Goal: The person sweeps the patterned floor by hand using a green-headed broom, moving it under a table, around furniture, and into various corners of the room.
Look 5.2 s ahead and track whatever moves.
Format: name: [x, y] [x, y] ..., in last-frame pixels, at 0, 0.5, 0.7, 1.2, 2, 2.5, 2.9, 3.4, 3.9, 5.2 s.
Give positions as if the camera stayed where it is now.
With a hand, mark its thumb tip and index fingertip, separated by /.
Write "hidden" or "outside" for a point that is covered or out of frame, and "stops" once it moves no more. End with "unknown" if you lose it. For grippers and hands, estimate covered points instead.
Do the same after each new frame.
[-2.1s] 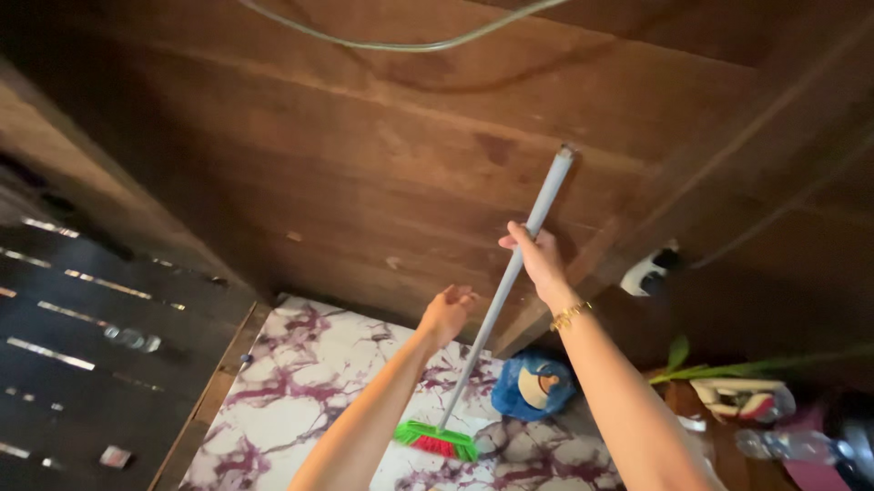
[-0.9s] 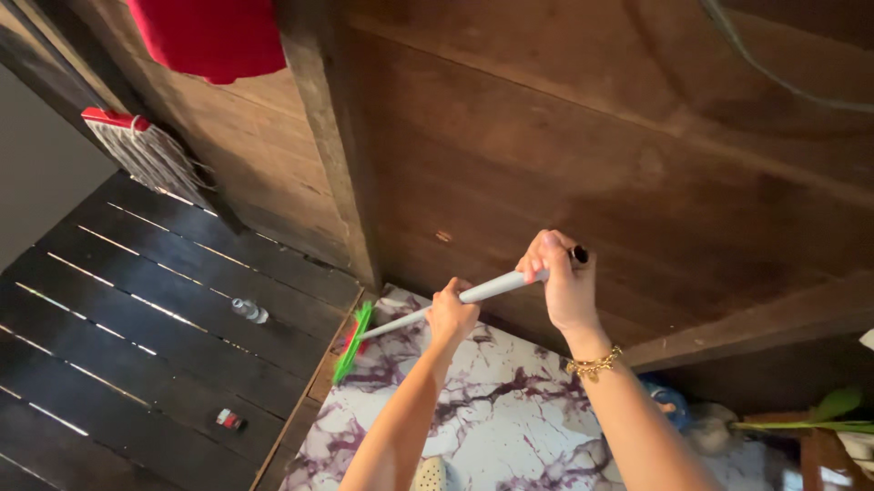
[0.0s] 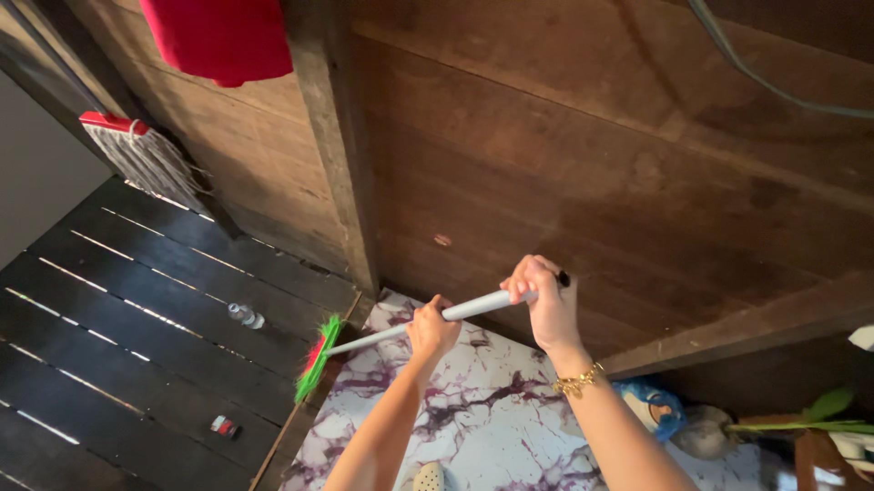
green-headed broom with grey handle: [396, 331] [489, 387] [568, 437] [616, 389] outside outside outside [595, 403] outside outside
left hand: [458, 314]/[453, 309] [555, 400]/[553, 386] [635, 454]/[644, 437] [681, 418]/[682, 394] outside outside outside [624, 410]/[629, 400] outside outside
right hand: [533, 262]/[534, 288] [673, 370]/[673, 403] [818, 448]/[814, 483] outside outside outside outside [820, 440]/[822, 453] outside outside

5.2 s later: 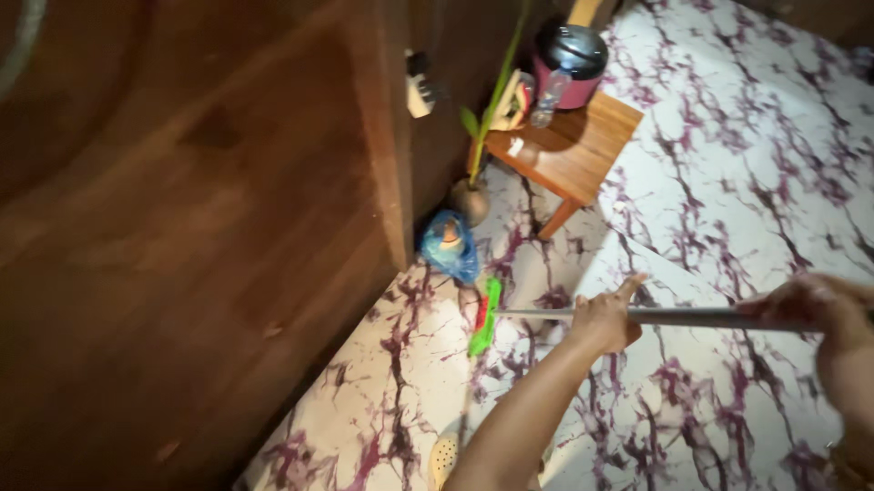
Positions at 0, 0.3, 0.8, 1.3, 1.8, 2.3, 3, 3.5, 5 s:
green-headed broom with grey handle: [563, 315] [488, 334] [619, 342] [572, 333] [607, 342] [646, 353] [707, 337] [536, 340] [623, 245]
left hand: [633, 329]/[640, 271] [557, 351]/[556, 304] [672, 378]/[687, 329] [636, 354]/[659, 329] [651, 367]/[671, 344] [732, 382]/[740, 346] [771, 382]/[790, 334] [574, 356]/[579, 322] [634, 299]/[656, 291]
right hand: [809, 275]/[770, 315] [721, 320]/[690, 346] [873, 373]/[833, 385] outside/[838, 344] outside/[858, 376] outside outside [746, 331]/[717, 355] [657, 287]/[659, 289]

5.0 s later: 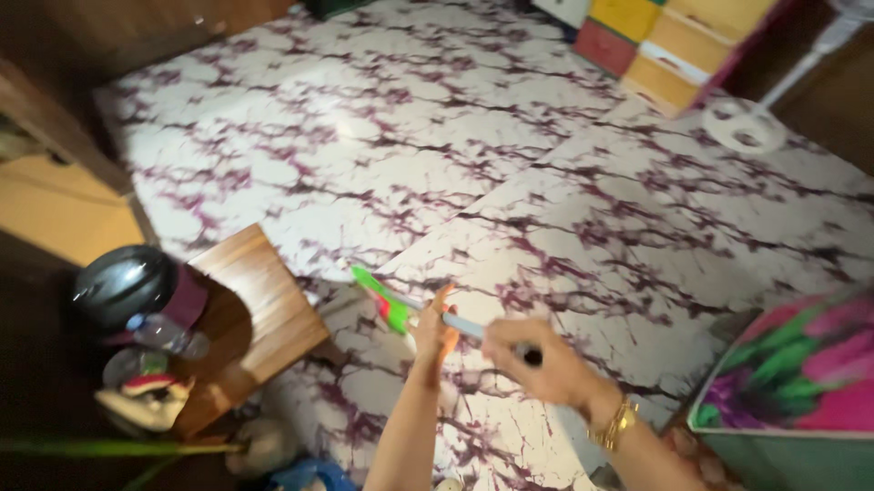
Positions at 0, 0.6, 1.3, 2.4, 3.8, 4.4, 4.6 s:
green-headed broom with grey handle: [414, 318] outside outside outside outside outside outside
left hand: [457, 309]/[454, 286] outside outside outside outside outside outside
right hand: [493, 347]/[491, 340] outside outside outside outside outside outside

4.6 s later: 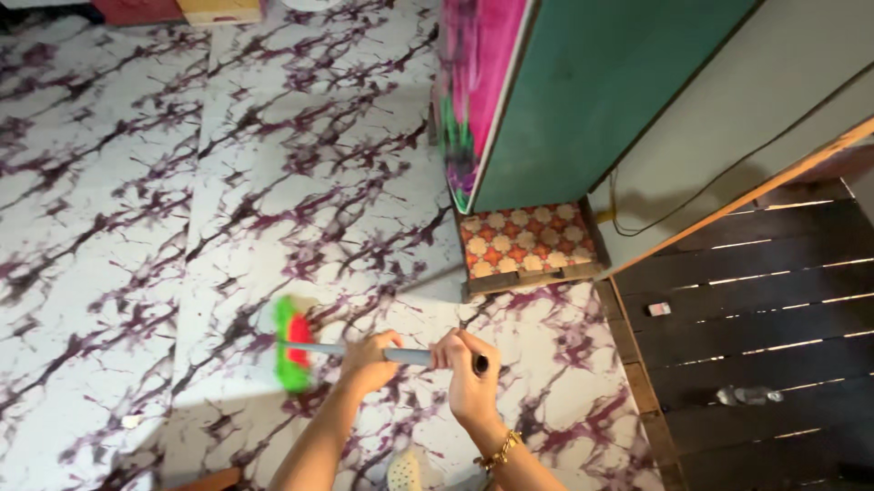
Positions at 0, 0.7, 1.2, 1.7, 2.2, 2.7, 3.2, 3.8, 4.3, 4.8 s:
green-headed broom with grey handle: [335, 349] [442, 377] [147, 383] [274, 275] [238, 234] [188, 183] [245, 97] [76, 151] [162, 98] [99, 110]
left hand: [400, 354]/[400, 347] [502, 388]/[515, 387] [243, 387]/[248, 380] [392, 252]/[395, 237] [327, 218]/[336, 209] [271, 183]/[260, 158] [311, 111]/[314, 109] [170, 167]/[176, 158] [264, 107]/[279, 110] [202, 127]/[209, 138]
right hand: [459, 337]/[449, 361] [410, 343]/[425, 359] [212, 369]/[208, 390] [346, 131]/[342, 183] [285, 120]/[293, 148] [294, 83]/[288, 101] [155, 19]/[176, 27] [140, 93]/[131, 111] outside [132, 22]/[133, 39]

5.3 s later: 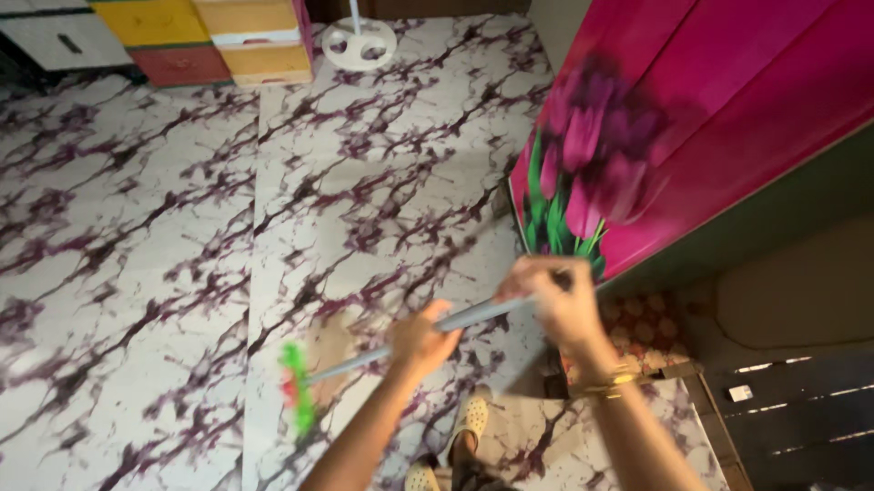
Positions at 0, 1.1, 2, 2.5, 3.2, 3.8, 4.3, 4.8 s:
green-headed broom with grey handle: [378, 355] [340, 309] [455, 188] [305, 206] [388, 161] [408, 240] [404, 275] [393, 332]
left hand: [458, 327]/[447, 320] [395, 311]/[395, 302] [450, 214]/[446, 218] [389, 197]/[378, 220] [447, 160]/[440, 159] [414, 261]/[393, 272] [394, 270]/[382, 299] [376, 342]/[386, 341]
right hand: [522, 270]/[514, 295] [433, 270]/[433, 286] [375, 222]/[387, 220] [388, 108]/[390, 127] [404, 51]/[416, 77] [336, 255]/[343, 265] [308, 312]/[318, 320] [298, 378]/[303, 368]

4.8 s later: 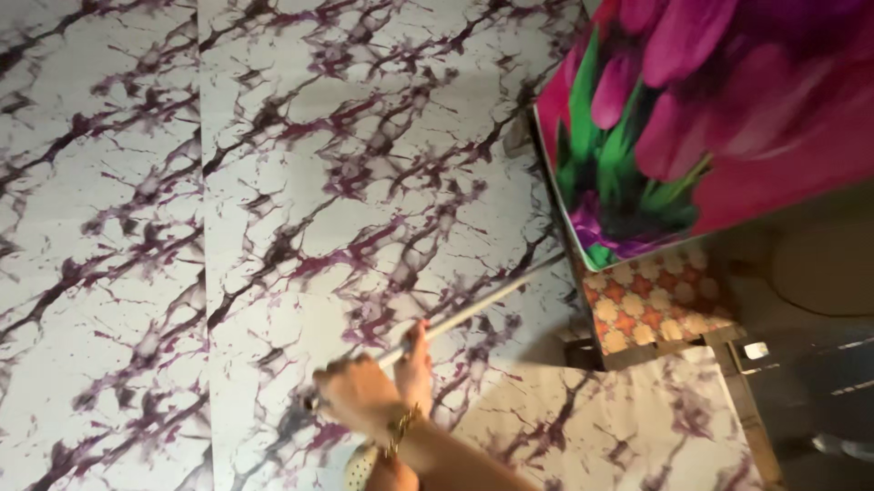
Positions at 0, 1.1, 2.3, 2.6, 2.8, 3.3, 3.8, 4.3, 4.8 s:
green-headed broom with grey handle: [444, 326] [599, 352] [592, 424] [811, 460] [717, 473] [348, 352] [565, 135] [300, 142] [371, 6]
left hand: [418, 336]/[427, 332] [643, 245]/[629, 227] [720, 339]/[675, 338] outside/[812, 379] [771, 387]/[719, 388] [435, 310]/[429, 303] [650, 111]/[621, 124] [403, 130]/[405, 124] [471, 7]/outside

